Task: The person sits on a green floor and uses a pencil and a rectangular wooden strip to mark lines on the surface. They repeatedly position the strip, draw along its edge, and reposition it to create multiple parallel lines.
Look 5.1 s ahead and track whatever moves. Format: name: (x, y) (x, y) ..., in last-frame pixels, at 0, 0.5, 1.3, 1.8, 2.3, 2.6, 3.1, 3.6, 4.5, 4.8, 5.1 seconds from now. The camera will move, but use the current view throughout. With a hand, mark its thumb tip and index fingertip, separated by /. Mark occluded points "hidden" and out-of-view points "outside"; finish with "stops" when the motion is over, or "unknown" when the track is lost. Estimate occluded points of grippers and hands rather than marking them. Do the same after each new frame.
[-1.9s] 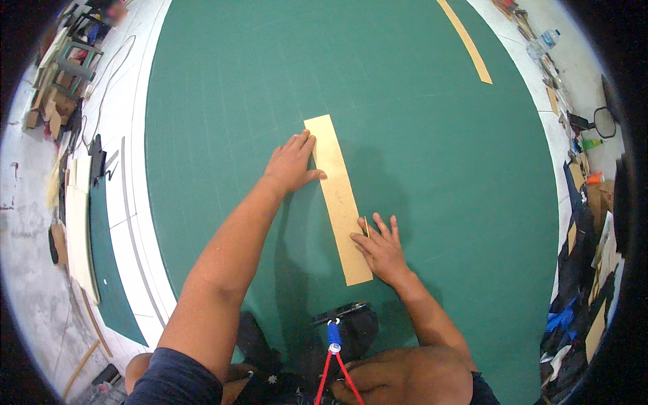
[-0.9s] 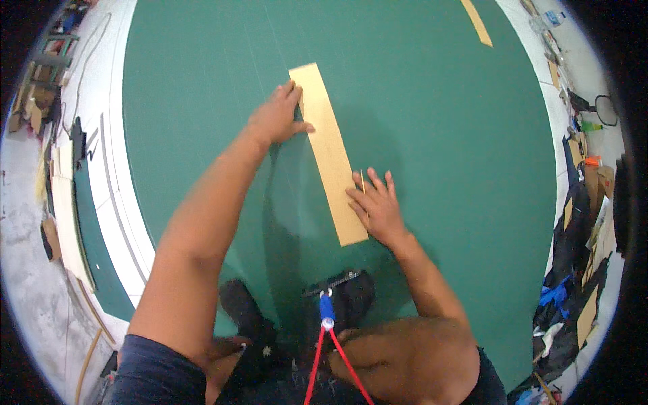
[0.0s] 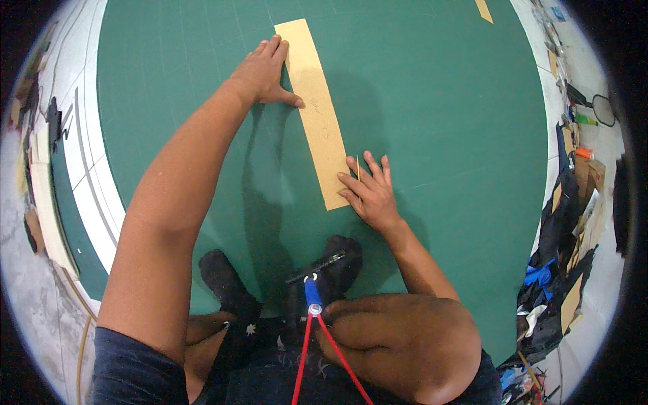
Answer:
thin yellow pencil: (358, 169) (358, 170) (357, 172) (357, 172) (357, 172) (356, 171) (332, 27) (321, 22) (344, 123) (350, 160) (333, 158)
right hand: (342, 191)/(342, 175) (342, 192)/(341, 176) (342, 194)/(341, 178) (341, 194)/(341, 179) (342, 195)/(341, 179) (347, 190)/(344, 174) (326, 31)/(325, 27) (314, 22)/(312, 22) (329, 101)/(323, 91) (347, 172)/(337, 159) (332, 174)/(325, 159)

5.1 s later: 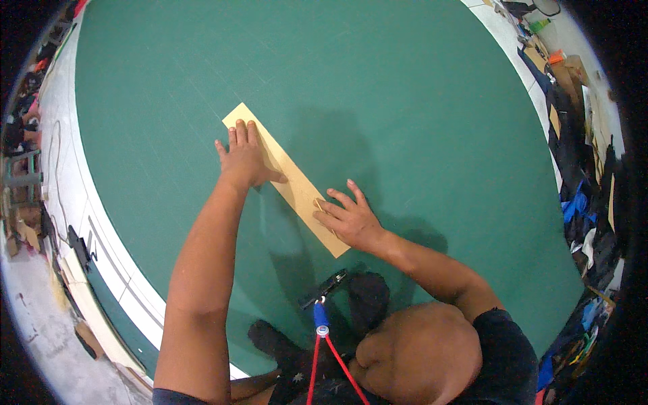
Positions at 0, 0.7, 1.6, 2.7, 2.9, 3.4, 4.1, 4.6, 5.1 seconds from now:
rectangular tan template strip: (288, 179) (287, 177) (292, 175) (293, 177) (293, 177) (293, 177) (283, 199) (299, 192) (282, 197)
thin yellow pencil: (323, 210) (319, 205) (338, 197) (370, 237) (365, 236) (348, 170) (408, 205) (419, 210) (382, 231)
left hand: (280, 186)/(248, 122) (333, 240)/(304, 192) (333, 230)/(310, 183) unknown
right hand: (329, 223)/(316, 214) (327, 225)/(318, 208) (336, 201)/(332, 194) (367, 241)/(365, 236) (361, 238)/(360, 231) (338, 180)/(332, 174) (398, 223)/(394, 211) (416, 223)/(418, 213) (370, 242)/(373, 234)

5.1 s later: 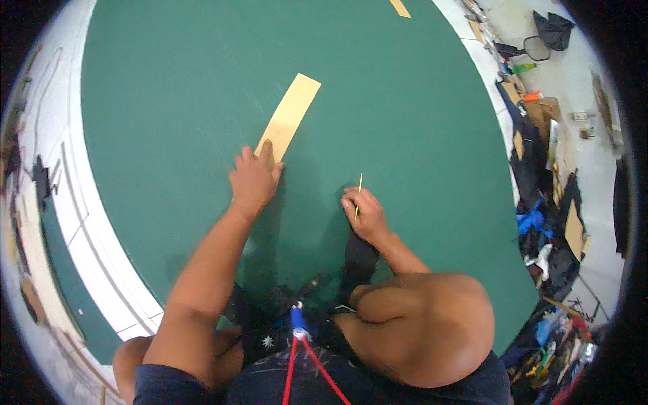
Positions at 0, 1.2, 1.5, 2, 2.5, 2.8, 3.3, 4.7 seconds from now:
rectangular tan template strip: (273, 145) (307, 122) stops
thin yellow pencil: (359, 194) (349, 179) (354, 177) stops
left hand: (281, 166)/(267, 143) (291, 117)/(279, 86) (286, 106)/(272, 75) (285, 106)/(268, 74) (288, 111)/(268, 69) (288, 113)/(267, 68) stops
right hand: (348, 202)/(350, 196) (346, 193)/(336, 183) (349, 194)/(340, 185) stops

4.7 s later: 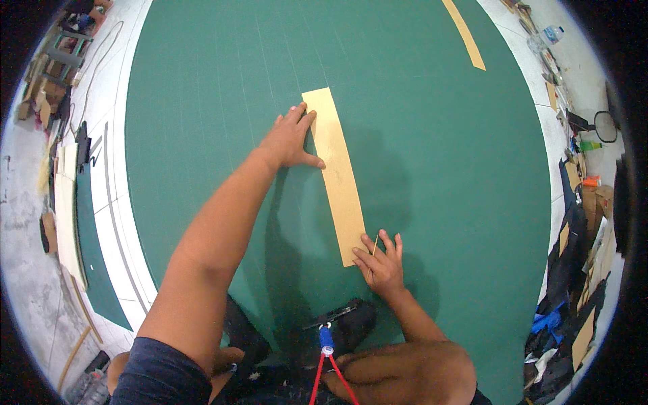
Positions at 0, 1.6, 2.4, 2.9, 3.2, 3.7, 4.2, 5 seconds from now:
thin yellow pencil: (375, 245) (375, 246) (346, 87) hidden hidden hidden hidden (354, 250)
left hand: (319, 167)/(312, 110) (332, 199)/(324, 131) (333, 200)/(330, 136) (333, 203)/(328, 135) unknown
right hand: (357, 261)/(357, 251) (364, 262)/(361, 250) (339, 87)/(336, 83) (340, 114)/(337, 107) (347, 147)/(344, 139) (362, 214)/(356, 206) (362, 246)/(358, 237) (354, 256)/(353, 243)

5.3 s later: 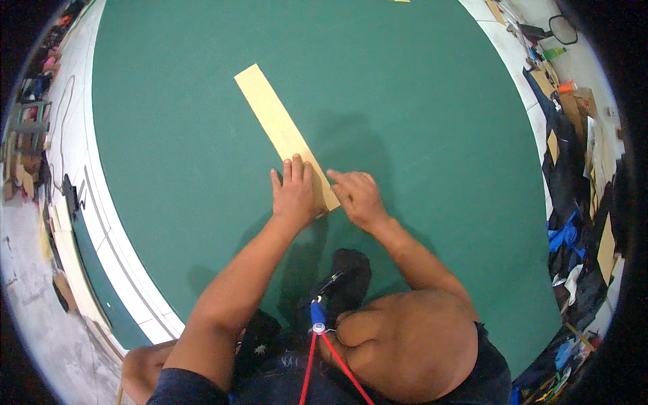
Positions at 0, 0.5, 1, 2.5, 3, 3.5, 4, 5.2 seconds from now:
rectangular tan template strip: (288, 140) (287, 139) hidden (280, 145) (280, 148) (281, 152) (265, 149) (272, 139)
thin yellow pencil: (333, 192) (339, 172) (347, 204) hidden (367, 95) (358, 77) (347, 114) (321, 120)
right hand: (336, 189)/(332, 177) (336, 176)/(332, 169) (347, 205)/(342, 199) (350, 132)/(359, 127) (348, 101)/(358, 95) (343, 83)/(351, 78) (329, 122)/(335, 114) (324, 155)/(325, 136)

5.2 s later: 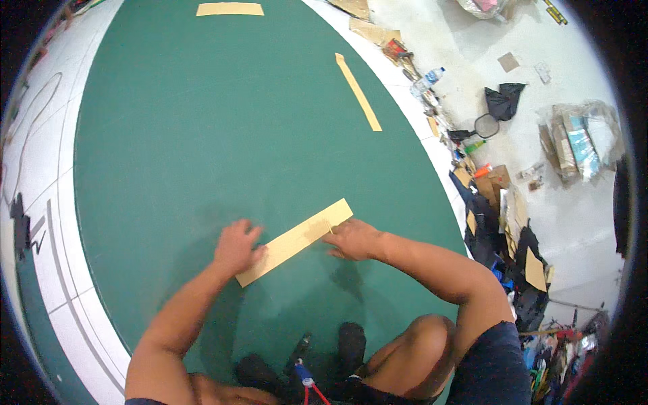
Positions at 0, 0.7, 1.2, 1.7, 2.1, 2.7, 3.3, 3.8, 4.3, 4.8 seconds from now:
rectangular tan template strip: (296, 241) (290, 223) (294, 233) (284, 234) (293, 231) stops
thin yellow pencil: (331, 229) (342, 239) (290, 242) (278, 250) (316, 225) (345, 214) (339, 209) (356, 212) stops
left hand: (261, 248)/(255, 229) (273, 279)/(266, 253) (264, 286)/(260, 265) (253, 301)/(227, 287) (399, 306)/(367, 311) (369, 307)/(352, 296) (375, 301)/(367, 272) (440, 253)/(421, 237) (511, 355)/(493, 336) (502, 362)/(490, 333)
right hand: (335, 256)/(332, 241) (343, 265)/(341, 253) (298, 265)/(283, 249) (291, 271)/(275, 259) (320, 247)/(310, 236) (339, 231)/(333, 222) (334, 228)/(328, 219) (350, 228)/(346, 220) (352, 230)/(348, 222) (356, 231)/(353, 223)

